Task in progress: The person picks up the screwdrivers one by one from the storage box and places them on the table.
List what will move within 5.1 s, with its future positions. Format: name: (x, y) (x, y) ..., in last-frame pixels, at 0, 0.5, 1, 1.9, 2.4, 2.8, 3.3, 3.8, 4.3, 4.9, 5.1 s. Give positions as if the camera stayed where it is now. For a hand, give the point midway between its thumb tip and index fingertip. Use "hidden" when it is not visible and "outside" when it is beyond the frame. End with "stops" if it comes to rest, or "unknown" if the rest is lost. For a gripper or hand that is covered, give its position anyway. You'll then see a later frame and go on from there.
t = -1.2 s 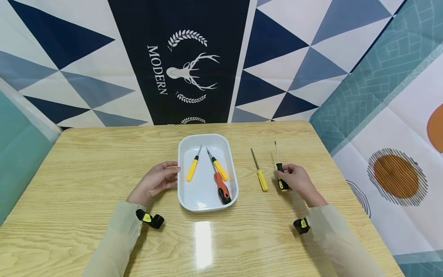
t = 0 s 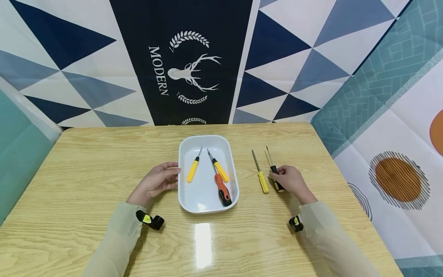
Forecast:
right hand: (280, 173) (278, 174) (277, 174) (276, 172) (276, 174) (276, 173) (277, 172) (277, 172) (279, 171) (276, 165) (272, 163)

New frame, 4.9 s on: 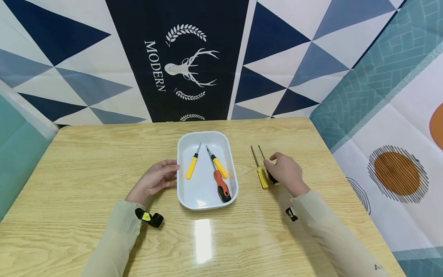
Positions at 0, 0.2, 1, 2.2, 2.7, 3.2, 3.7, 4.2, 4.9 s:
right hand: (275, 161) (271, 159) (246, 152) (216, 155) (217, 156) (216, 157) (214, 160) (216, 162) (217, 170)

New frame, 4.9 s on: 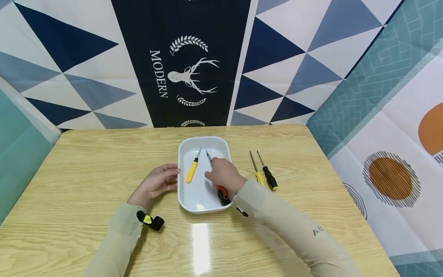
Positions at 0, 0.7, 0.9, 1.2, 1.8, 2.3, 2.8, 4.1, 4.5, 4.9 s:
large red and black screwdriver: (218, 181) (217, 179) (217, 180) (216, 180) (212, 176) (212, 169) (214, 166) (216, 167) (218, 165) (220, 162)
right hand: (217, 174) (219, 184) (221, 185) (224, 185) (220, 179) (220, 173) (221, 170) (223, 170) (225, 168) (228, 166)

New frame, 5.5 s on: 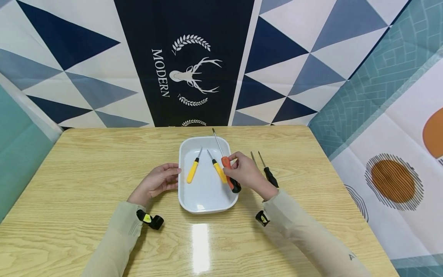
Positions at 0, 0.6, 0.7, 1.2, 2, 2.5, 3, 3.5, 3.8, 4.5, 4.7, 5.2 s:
large red and black screwdriver: (226, 162) (233, 160) (236, 160) (246, 159) (258, 160) (262, 161) (266, 161) (271, 162) (273, 163) (277, 165) stops
right hand: (233, 166) (240, 162) (242, 162) (253, 162) (264, 162) (269, 163) (273, 164) (278, 165) (279, 165) (283, 167) stops

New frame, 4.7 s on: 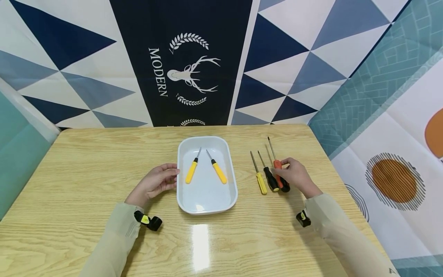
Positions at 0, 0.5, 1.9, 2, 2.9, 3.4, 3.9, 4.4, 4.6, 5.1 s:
right hand: (284, 168) (285, 168) (284, 169) (284, 169) (283, 169) (284, 170) (283, 167) (280, 162) (274, 160) (250, 160)

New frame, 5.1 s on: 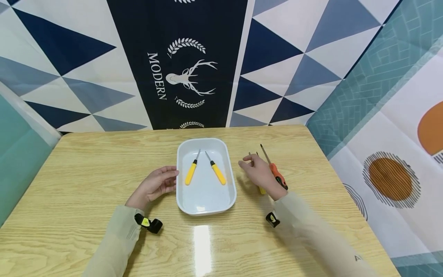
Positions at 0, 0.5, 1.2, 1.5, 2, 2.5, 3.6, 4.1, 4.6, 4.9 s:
left hand: (186, 171) (183, 172) (176, 163) (178, 161) (186, 157) (198, 156) (220, 163) (221, 166) stops
right hand: (248, 160) (235, 163) stops

